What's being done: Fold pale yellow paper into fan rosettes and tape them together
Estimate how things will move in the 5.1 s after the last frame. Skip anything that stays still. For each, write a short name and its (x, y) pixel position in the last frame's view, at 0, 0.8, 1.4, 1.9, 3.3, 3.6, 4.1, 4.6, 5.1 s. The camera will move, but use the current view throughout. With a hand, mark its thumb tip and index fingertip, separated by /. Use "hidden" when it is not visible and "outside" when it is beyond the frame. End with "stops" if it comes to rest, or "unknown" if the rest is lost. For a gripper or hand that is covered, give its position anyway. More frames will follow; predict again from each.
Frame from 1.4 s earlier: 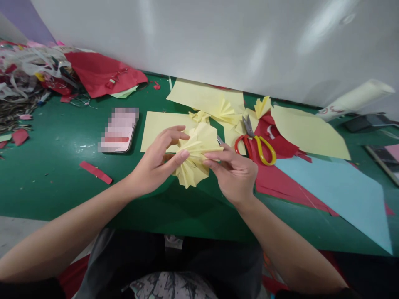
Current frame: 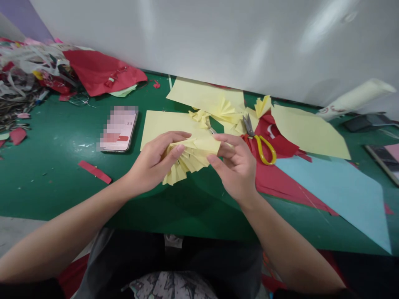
pleated pale yellow paper rosette: (189, 157) (184, 161) (184, 164) (183, 172) (185, 148) (183, 153) (185, 155) (186, 153) (186, 160)
left hand: (184, 145)/(190, 143) (191, 158)/(194, 152) (192, 161)/(196, 160) (190, 162)/(195, 165) (187, 151)/(183, 147) (192, 158)/(193, 151) (187, 156)/(191, 164) (193, 163)/(181, 162) (190, 159)/(192, 156)
right hand: (208, 155)/(213, 138) (200, 162)/(198, 155) (198, 162)/(196, 158) (198, 162)/(193, 162) (207, 153)/(200, 150) (199, 160)/(199, 156) (204, 155)/(202, 146) (199, 158)/(198, 151) (196, 160)/(197, 154)

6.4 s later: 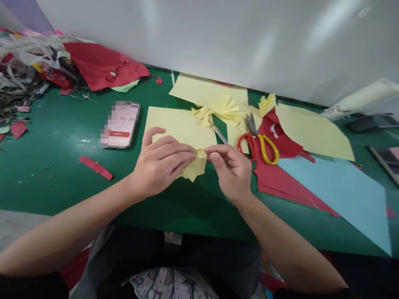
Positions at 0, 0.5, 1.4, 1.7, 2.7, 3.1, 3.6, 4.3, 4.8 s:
pleated pale yellow paper rosette: (189, 162) (190, 165) (189, 150) (190, 155) (187, 168) (188, 163) (188, 155) (187, 153) (188, 148)
left hand: (192, 157)/(196, 160) (197, 161)/(198, 160) (193, 159)/(192, 166) (198, 163)/(192, 163) (193, 160)/(195, 158) (191, 159)/(196, 163) (196, 157)/(190, 155) (190, 155)/(195, 157) (190, 157)/(195, 161)
right hand: (207, 155)/(203, 153) (200, 162)/(199, 160) (207, 154)/(208, 151) (207, 154)/(209, 148) (199, 160)/(197, 158) (210, 153)/(203, 151) (204, 155)/(204, 150) (205, 163)/(203, 158) (205, 155)/(204, 147)

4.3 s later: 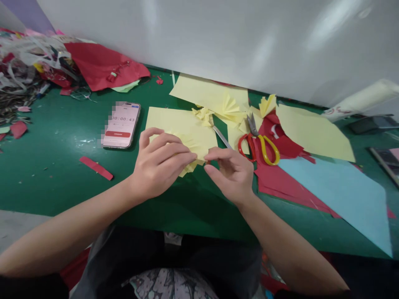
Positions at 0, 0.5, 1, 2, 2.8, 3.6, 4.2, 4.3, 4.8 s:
pleated pale yellow paper rosette: (188, 154) (188, 149) (189, 156) (189, 149) (194, 148) (196, 145) (195, 141) (194, 148) (192, 150)
left hand: (191, 156)/(195, 158) (191, 158)/(196, 162) (195, 155)/(195, 153) (198, 162)/(195, 162) (191, 151)/(196, 125) (192, 153)/(196, 132) (193, 156)/(198, 145) (194, 157)/(199, 156) (193, 156)/(191, 163)
right hand: (206, 164)/(204, 159) (206, 156)/(205, 148) (203, 161)/(203, 156) (206, 155)/(206, 153) (217, 148)/(212, 145) (206, 158)/(212, 147) (208, 157)/(209, 157) (205, 161)/(207, 161) (212, 156)/(213, 144)

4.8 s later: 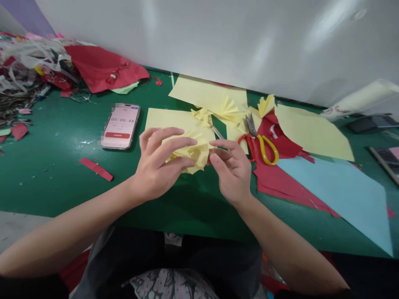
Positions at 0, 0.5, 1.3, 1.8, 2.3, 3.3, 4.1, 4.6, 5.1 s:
pleated pale yellow paper rosette: (190, 150) (191, 146) (191, 147) (191, 147) (188, 148) (188, 151) (188, 150) (187, 153) (188, 158)
right hand: (210, 156)/(211, 144) (206, 154)/(213, 151) (206, 153)/(209, 152) (206, 153)/(215, 145) (200, 160)/(200, 148) (200, 160)/(201, 156) (196, 161)/(198, 152) (198, 161)/(198, 158) (202, 157)/(198, 160)

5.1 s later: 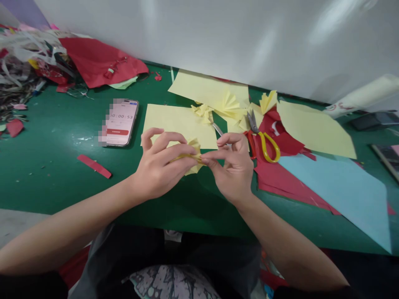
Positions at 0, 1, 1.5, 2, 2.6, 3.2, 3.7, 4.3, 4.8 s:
pleated pale yellow paper rosette: (188, 155) (187, 153) (189, 147) (188, 147) (188, 149) (187, 148) (188, 153) stops
right hand: (202, 154)/(199, 157) (198, 161)/(194, 165) (204, 150)/(212, 135) (199, 159)/(198, 148) (195, 164)/(194, 153) (200, 160)/(196, 160) (203, 153)/(204, 149) (204, 156)/(203, 153) (204, 157)/(203, 161)

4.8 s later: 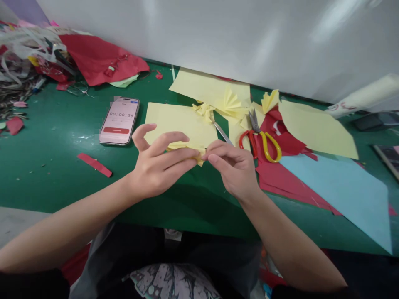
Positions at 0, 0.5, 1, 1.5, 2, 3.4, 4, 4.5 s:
right hand: (206, 157)/(205, 161) (207, 146)/(203, 144) (206, 152)/(209, 146) (200, 160)/(203, 146) (209, 149)/(214, 143) (201, 160)/(205, 143) (206, 154)/(204, 150) (201, 156)/(201, 148)

